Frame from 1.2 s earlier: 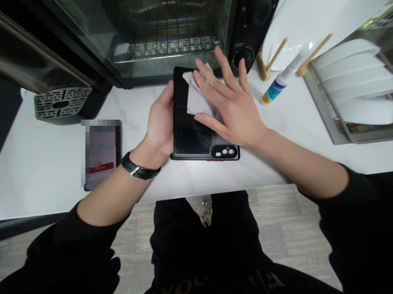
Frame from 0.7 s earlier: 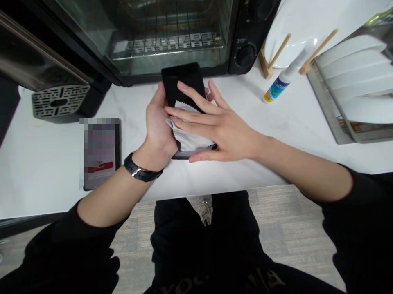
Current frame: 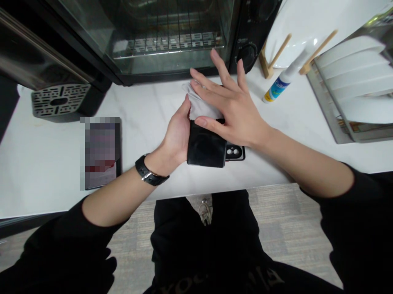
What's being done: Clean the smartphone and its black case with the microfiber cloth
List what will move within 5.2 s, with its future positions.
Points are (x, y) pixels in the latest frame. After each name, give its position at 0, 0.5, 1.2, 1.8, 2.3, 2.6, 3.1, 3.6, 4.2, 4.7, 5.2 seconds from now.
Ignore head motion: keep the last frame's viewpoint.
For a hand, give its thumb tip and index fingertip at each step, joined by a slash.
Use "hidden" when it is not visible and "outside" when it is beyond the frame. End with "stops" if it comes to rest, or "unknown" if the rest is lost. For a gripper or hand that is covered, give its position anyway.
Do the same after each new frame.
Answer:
black smartphone: (207, 128) (171, 91) (201, 119) (197, 110) (194, 111) (175, 94) (205, 120) (182, 101) (186, 106) (202, 115) (178, 98)
light gray microfiber cloth: (204, 101) (195, 114) (196, 116) (203, 88) (193, 124) (195, 113) (200, 104) (198, 103) (191, 132) (202, 96) (191, 130)
left hand: (193, 98)/(208, 88) (147, 69)/(181, 63) (184, 93)/(201, 88) (176, 78)/(195, 65) (173, 84)/(194, 79) (155, 71)/(180, 62) (189, 93)/(209, 86) (165, 78)/(183, 68) (172, 83)/(189, 73) (186, 86)/(203, 74) (159, 80)/(182, 69)
right hand: (192, 127)/(181, 91) (196, 138)/(174, 106) (192, 147)/(171, 111) (199, 117)/(185, 70) (189, 155)/(166, 119) (193, 136)/(175, 103) (190, 139)/(176, 95) (193, 126)/(179, 95) (190, 159)/(167, 127) (193, 125)/(184, 82) (188, 157)/(168, 131)

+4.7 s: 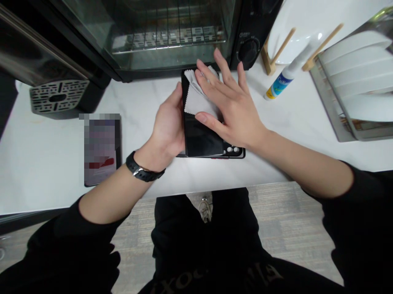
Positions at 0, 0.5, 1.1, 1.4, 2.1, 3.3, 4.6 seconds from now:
black smartphone: (202, 112) (178, 95) (205, 123) (189, 110) hidden (187, 112) (205, 147)
light gray microfiber cloth: (202, 92) (191, 128) (202, 104) (191, 126) (193, 126) (198, 85) (205, 105)
left hand: (186, 82)/(203, 70) (159, 76)/(182, 65) (193, 91)/(209, 80) (169, 78)/(187, 72) unknown
right hand: (193, 122)/(184, 78) (188, 155)/(167, 128) (191, 132)/(178, 86) (188, 155)/(165, 123) (189, 150)/(167, 110) (203, 94)/(184, 76) (201, 89)/(202, 107)

